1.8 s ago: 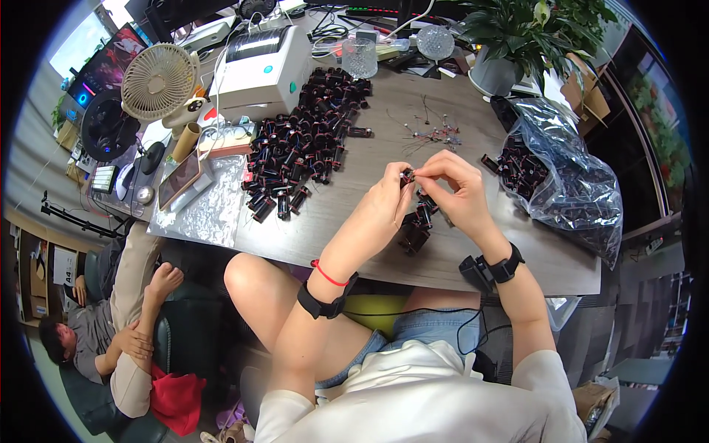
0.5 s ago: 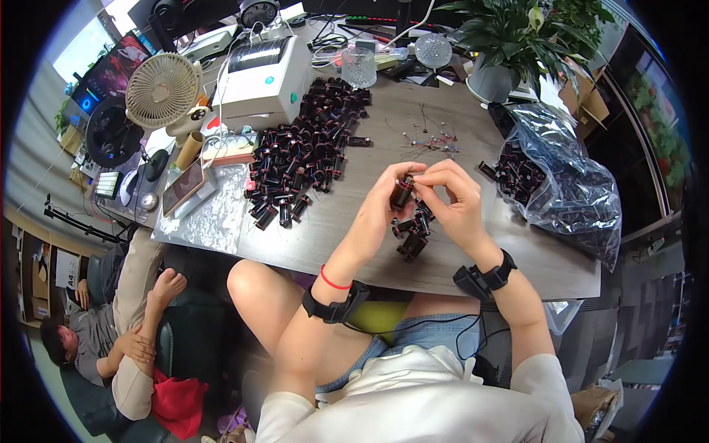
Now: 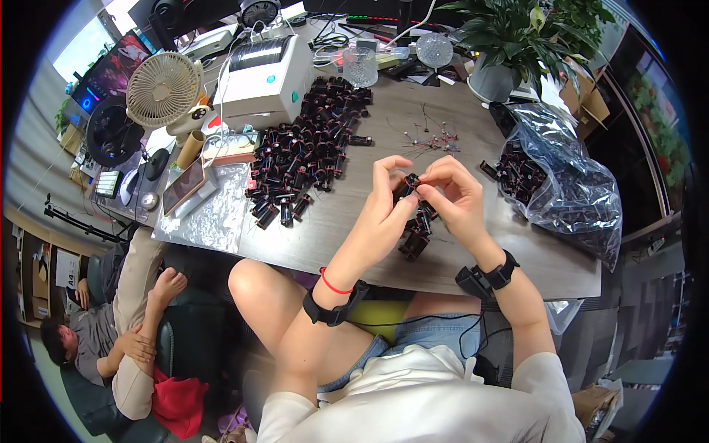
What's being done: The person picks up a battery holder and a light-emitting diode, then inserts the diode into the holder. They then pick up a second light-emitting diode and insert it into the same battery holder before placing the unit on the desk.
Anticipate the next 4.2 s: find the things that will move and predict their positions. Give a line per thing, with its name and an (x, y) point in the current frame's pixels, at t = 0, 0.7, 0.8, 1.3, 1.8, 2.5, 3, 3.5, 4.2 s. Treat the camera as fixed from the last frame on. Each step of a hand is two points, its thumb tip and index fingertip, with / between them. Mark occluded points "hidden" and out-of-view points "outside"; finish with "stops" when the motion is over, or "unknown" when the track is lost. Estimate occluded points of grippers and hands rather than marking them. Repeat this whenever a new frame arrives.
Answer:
black battery holder: (405, 187) (407, 192) (408, 190) (410, 186) (408, 199) (394, 207) (400, 203) (398, 204) (420, 201)
left hand: (414, 191)/(407, 169) (400, 178)/(401, 178) (403, 178)/(403, 178) (403, 180)/(403, 181) (405, 176)/(409, 193) (403, 178)/(401, 185) (404, 178)/(400, 177) (395, 180)/(386, 191) (417, 189)/(421, 184)
right hand: (420, 189)/(421, 181) (417, 190)/(420, 184) (417, 189)/(420, 183) (417, 186)/(420, 180) (423, 185)/(425, 178) (407, 211)/(407, 203) (410, 204)/(407, 194) (410, 197)/(410, 192) (427, 181)/(429, 176)

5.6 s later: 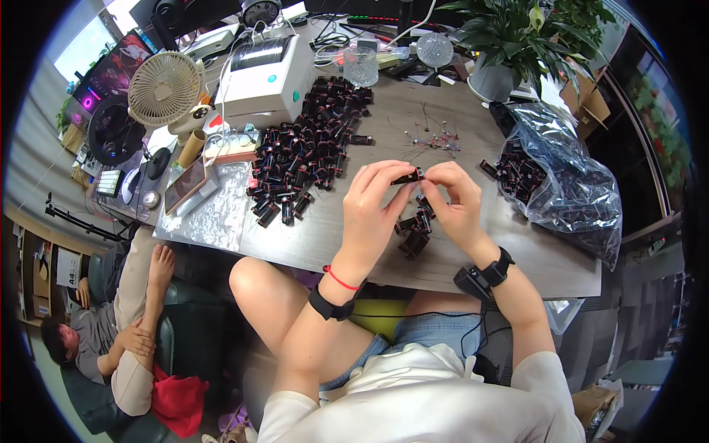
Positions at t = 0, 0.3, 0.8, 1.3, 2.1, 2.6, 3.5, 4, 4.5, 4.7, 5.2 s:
left hand: (407, 184)/(408, 169) (403, 187)/(407, 170) (400, 190)/(403, 179) (394, 182)/(392, 174) (398, 181)/(399, 172) (406, 188)/(404, 178) (391, 187)/(391, 177) stops
right hand: (424, 184)/(426, 174) (419, 188)/(424, 165) (415, 190)/(414, 171) (411, 190)/(414, 176) (418, 205)/(412, 194) (441, 168)/(436, 158) (431, 186)/(426, 173) (427, 188)/(421, 177) (421, 188)/(412, 172) (420, 189)/(413, 172) (416, 191)/(412, 173)

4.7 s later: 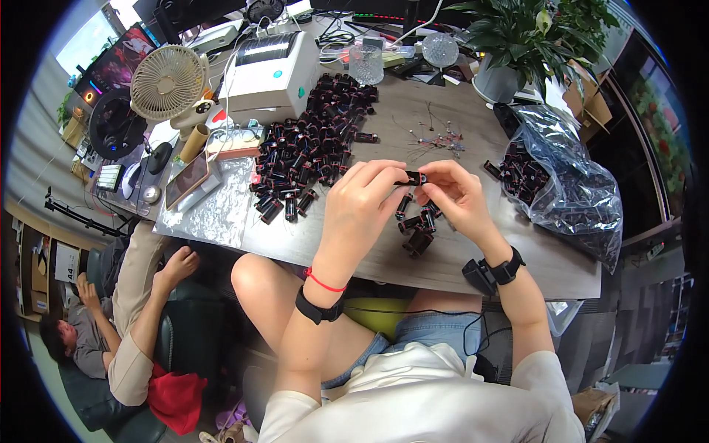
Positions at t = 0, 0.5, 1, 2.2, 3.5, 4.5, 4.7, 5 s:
left hand: (399, 190)/(400, 179) (402, 186)/(400, 178) (394, 180)/(392, 171) (374, 172)/(371, 157) (406, 188)/(404, 171) (402, 185)/(403, 171) (404, 187)/(406, 171) (407, 190)/(408, 173)
right hand: (426, 188)/(419, 171) (422, 190)/(419, 172) (422, 188)/(420, 182) (416, 183)/(416, 172) (421, 185)/(421, 170) (426, 184)/(428, 177) (430, 183)/(433, 174) (434, 181)/(444, 166)

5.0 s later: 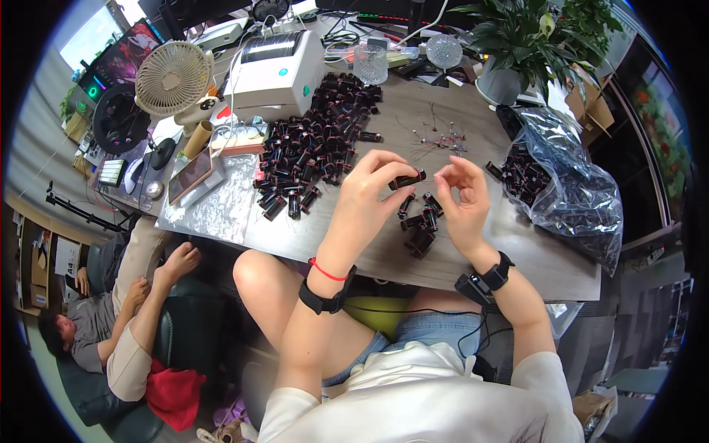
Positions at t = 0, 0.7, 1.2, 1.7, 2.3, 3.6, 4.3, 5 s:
black battery holder: (407, 179) (402, 177) (406, 183) (405, 185) (405, 182) (405, 178) (399, 175) (395, 188)
left hand: (410, 188)/(411, 172) (402, 187)/(404, 177) (402, 193)/(404, 184) (403, 190)/(405, 181) (398, 188)/(395, 180) (397, 187)/(392, 177) (390, 175)/(386, 169) (385, 174)/(377, 170)
right hand: (436, 180)/(446, 166) (438, 180)/(435, 172) (434, 183)/(428, 178) (428, 189)/(424, 182) (421, 191)/(416, 177) (419, 190)/(419, 179) (414, 198)/(417, 184) (409, 206)/(408, 199)

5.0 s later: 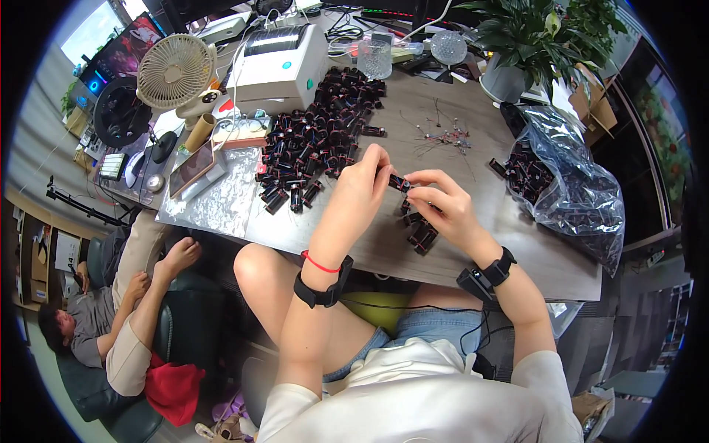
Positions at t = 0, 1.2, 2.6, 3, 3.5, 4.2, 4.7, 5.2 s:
black battery holder: (399, 183) (420, 155) (429, 162) (429, 157) (426, 155) (422, 161) (418, 160) (413, 165)
left hand: (389, 168)/(381, 164) (425, 175)/(417, 166) (415, 177)/(417, 164) (417, 175)/(415, 157) (420, 173)/(421, 162) (422, 179)/(418, 163) (417, 179)/(412, 161) (415, 184)/(408, 161)
right hand: (413, 202)/(412, 194) (435, 175)/(435, 170) (430, 181)/(431, 174) (430, 181)/(433, 176) (431, 175)/(434, 170) (429, 178)/(427, 152) (426, 178)/(421, 157) (428, 181)/(418, 159)

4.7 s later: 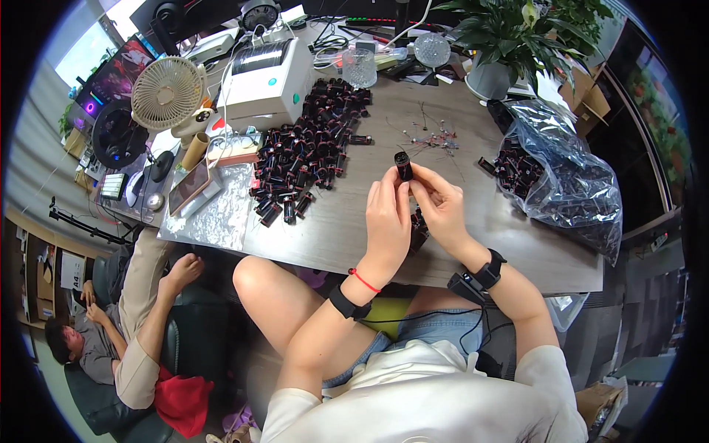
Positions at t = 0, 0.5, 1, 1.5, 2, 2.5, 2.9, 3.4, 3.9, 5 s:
black battery holder: (403, 166) (399, 171) (398, 181) (398, 190) (400, 196) (393, 197) (395, 202) (415, 201) (410, 194) hidden
left hand: (403, 185)/(397, 167) (401, 190)/(394, 167) (402, 195)/(396, 167) (406, 197)/(394, 181) (402, 203)/(398, 188) (395, 203)/(395, 189) (394, 208)/(394, 196) (405, 205)/(410, 191) (412, 200)/(413, 180) (411, 190)/(414, 180)
right hand: (412, 183)/(406, 162) (414, 186)/(403, 165) (415, 191)/(403, 174) (416, 192)/(403, 183) (418, 193)/(404, 187) (412, 198)/(400, 191) (408, 202)/(399, 196) (416, 195)/(411, 192) (424, 187)/(421, 176) (422, 184)/(418, 179)

